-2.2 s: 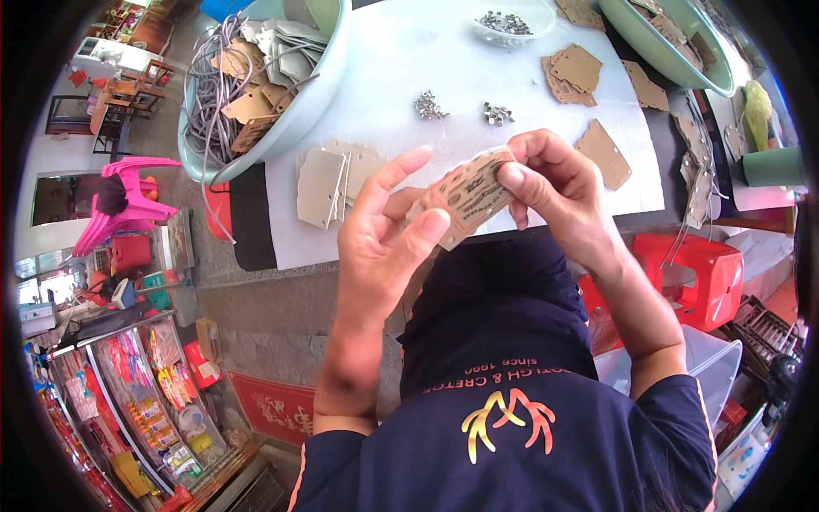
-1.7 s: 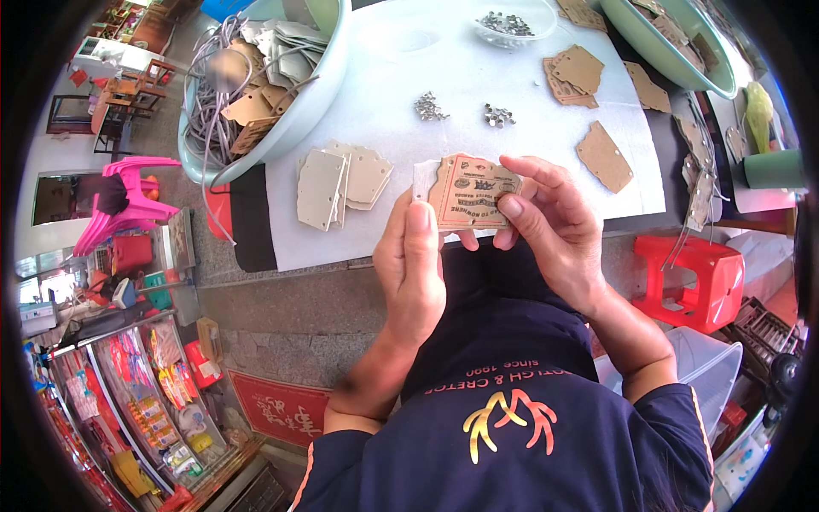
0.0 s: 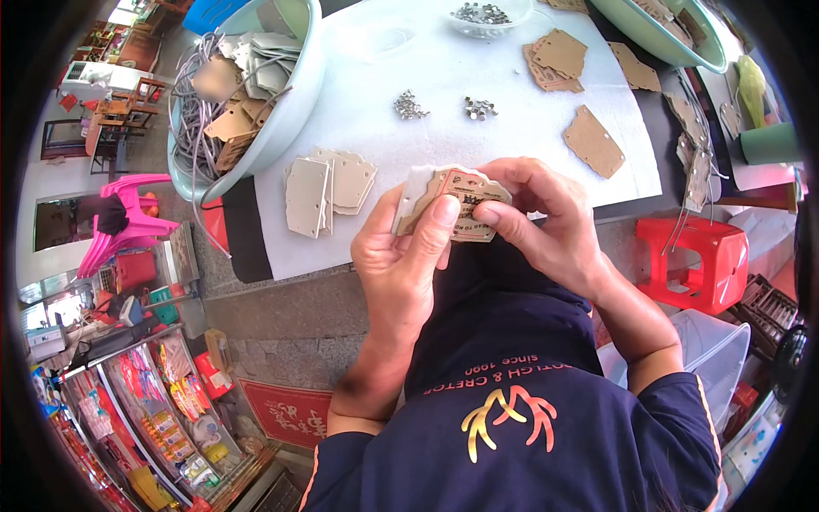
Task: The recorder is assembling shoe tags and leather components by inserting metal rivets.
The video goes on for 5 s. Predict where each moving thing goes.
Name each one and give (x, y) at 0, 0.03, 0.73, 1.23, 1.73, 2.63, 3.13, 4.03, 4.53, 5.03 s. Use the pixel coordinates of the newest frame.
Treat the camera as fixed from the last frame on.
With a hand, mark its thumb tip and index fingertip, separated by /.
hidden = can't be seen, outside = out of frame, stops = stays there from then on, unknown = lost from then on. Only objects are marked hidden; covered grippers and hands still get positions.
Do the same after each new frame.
printed brown tag with grey backing: (453, 204) (453, 204) (468, 215) (466, 214) (458, 217) (436, 215) (435, 216) (458, 230) stops
left hand: (434, 198)/(440, 177) (428, 198)/(441, 181) (409, 220)/(452, 191) (401, 205)/(450, 209) (423, 206)/(436, 180) (409, 206)/(412, 186) (411, 207)/(413, 185) (445, 216)/(436, 197) (458, 226)/(444, 204) (457, 220)/(445, 202)
right hand: (481, 219)/(479, 169) (480, 219)/(480, 173) (491, 226)/(500, 178) (489, 224)/(489, 183) (491, 217)/(481, 187) (449, 107)/(452, 100) (441, 105)/(445, 98) (455, 186)/(456, 189) (471, 198)/(474, 206) (479, 207)/(468, 204)

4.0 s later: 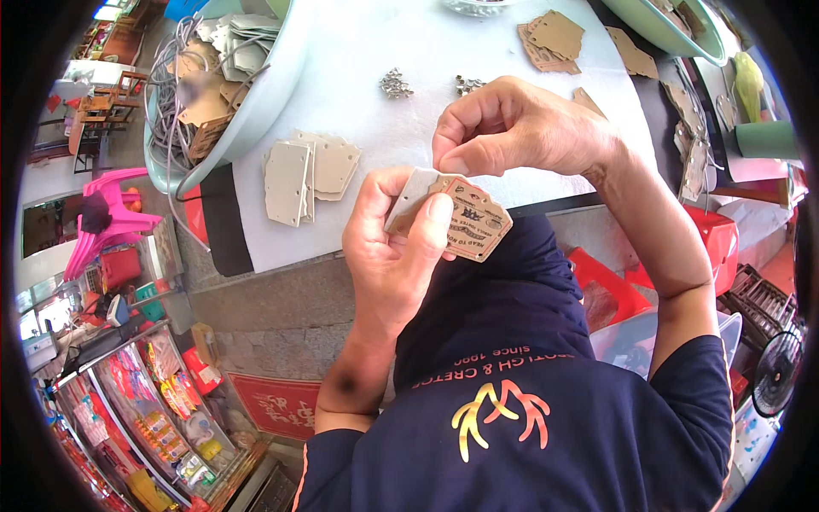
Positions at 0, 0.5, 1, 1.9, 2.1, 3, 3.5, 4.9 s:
printed brown tag with grey backing: (452, 215) (460, 219) (458, 214) (443, 197) (446, 202) (437, 197) stops
left hand: (437, 201)/(428, 180) (451, 212)/(436, 188) (451, 205)/(437, 186) (431, 184)/(425, 158) (432, 185)/(430, 162) (418, 181)/(414, 155) (422, 172)/(422, 153) (444, 185)/(439, 170)
right hand: (449, 168)/(449, 172) (466, 181)/(468, 189) (475, 191)/(462, 188) (465, 167)/(464, 151) (467, 176)/(463, 160) (525, 47)/(528, 41) (520, 57)/(524, 50) (467, 178)/(462, 149)

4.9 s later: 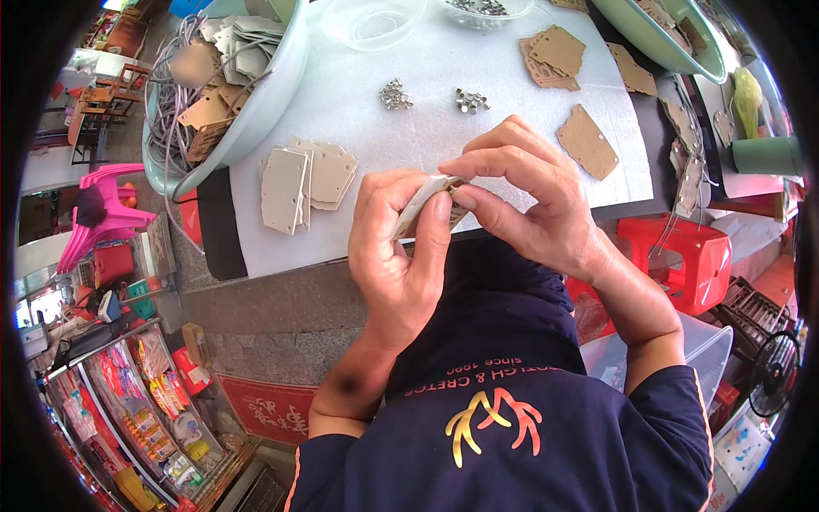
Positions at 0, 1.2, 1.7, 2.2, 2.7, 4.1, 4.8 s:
printed brown tag with grey backing: (433, 207) (440, 207) (411, 195) (382, 204) (367, 204) stops
small silver rivet: (452, 188) (452, 182) (399, 159) (367, 169) (350, 174) (357, 171) (356, 171)
left hand: (441, 200)/(436, 185) (441, 203)/(431, 186) (381, 180)/(378, 155) (393, 200)/(396, 170) (375, 199)/(368, 172) (383, 199)/(379, 172) (382, 204)/(376, 169)
right hand: (463, 194)/(460, 165) (464, 192)/(462, 176) (460, 213)/(456, 212) (431, 214)/(432, 217) (435, 83)/(438, 78) (418, 106)/(419, 98) (424, 100)/(436, 93)

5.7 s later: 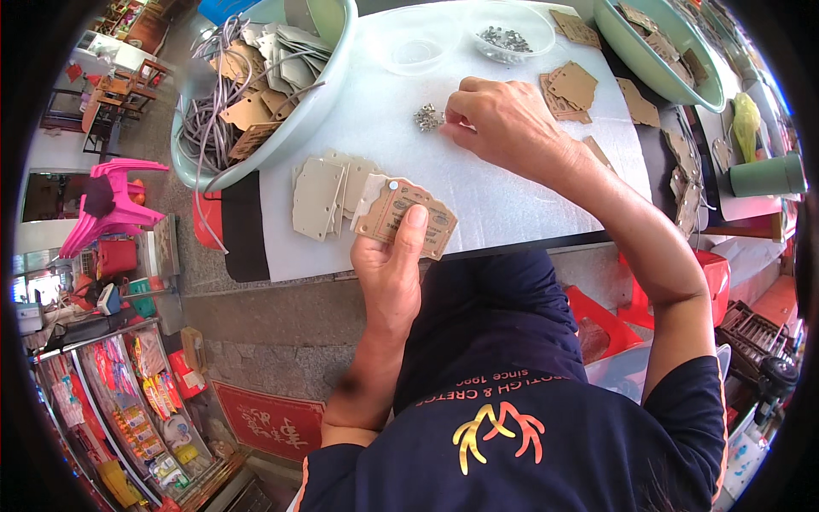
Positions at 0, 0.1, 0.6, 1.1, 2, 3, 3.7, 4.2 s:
printed brown tag with grey backing: (404, 216) (405, 217) (404, 217) (406, 217) (416, 219) (428, 217) (428, 211) (416, 210)
small silver rivet: (393, 184) (393, 185) (393, 185) (393, 184) (409, 186) (423, 188) (424, 184) (406, 180)
left hand: (416, 211)/(414, 188) (415, 211)/(411, 187) (418, 216)/(414, 186) (417, 216)/(412, 186) (427, 214)/(424, 187) (444, 216)/(443, 192) (441, 213)/(437, 187) (432, 215)/(422, 183)
right hand: (452, 124)/(466, 118) (454, 122)/(467, 116) (473, 144)/(482, 139) (481, 135)/(481, 130) (450, 189)/(450, 193) (472, 212)/(462, 207) (466, 209)/(463, 204) (505, 155)/(503, 146)

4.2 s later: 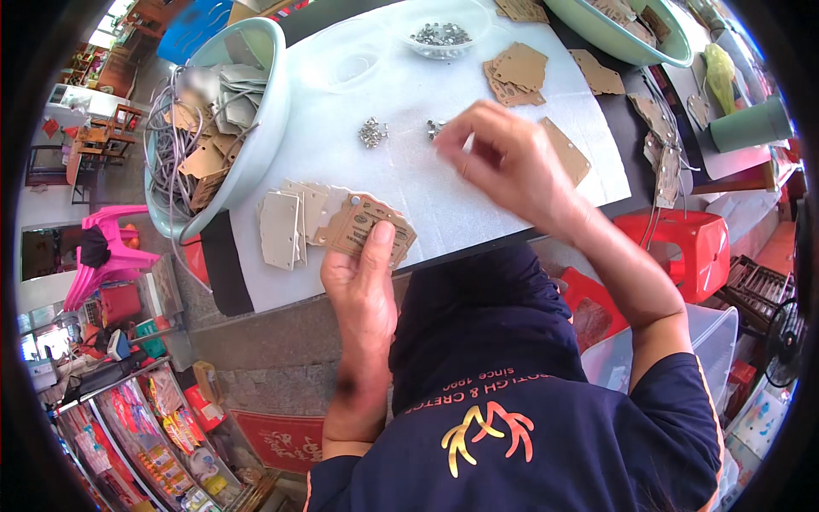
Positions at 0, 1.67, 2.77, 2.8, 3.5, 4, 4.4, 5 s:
small silver rivet: (354, 200) (358, 193) (364, 189) (364, 189) (389, 193) (391, 196) (395, 196) (399, 198)
small silver rivet: hidden (445, 189) hidden hidden (418, 213) stops
left hand: (385, 230)/(371, 199) (384, 227)/(371, 194) (389, 224)/(375, 192) (389, 223)/(376, 192) (412, 226)/(402, 197) (409, 230)/(402, 200) stops
right hand: (450, 156)/(448, 147) (460, 182)/(465, 173) (460, 200)/(466, 187) (462, 198)/(467, 187) (429, 221)/(435, 210) (431, 223)/(436, 213) (433, 222)/(438, 213) (432, 224)/(431, 207)

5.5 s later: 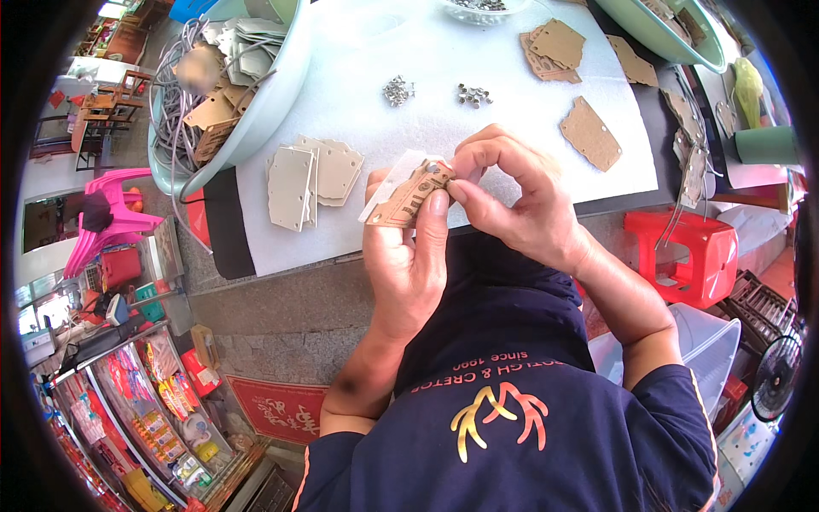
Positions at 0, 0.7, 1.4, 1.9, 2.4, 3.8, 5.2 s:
printed brown tag with grey backing: (407, 191) (398, 187) (383, 182) (376, 187) (372, 184) (371, 182) (379, 179)
small silver rivet: (426, 165) (398, 155) (368, 144) (364, 158) (362, 157) (340, 146) (350, 145)
small silver rivet: (449, 180) (431, 176) (410, 160) (402, 170) (401, 168) (388, 157) (400, 156)
left hand: (436, 197)/(441, 173) (414, 191)/(408, 157) (411, 196)/(397, 154) (403, 201)/(385, 164) (404, 198)/(390, 168) (394, 193)/(385, 153) (406, 190)/(391, 150)
right hand: (460, 191)/(457, 168) (453, 187)/(451, 170) (448, 179)/(443, 191) (439, 82)/(443, 73) (421, 77)/(423, 71) (434, 185)/(428, 190) (445, 175)/(433, 193)

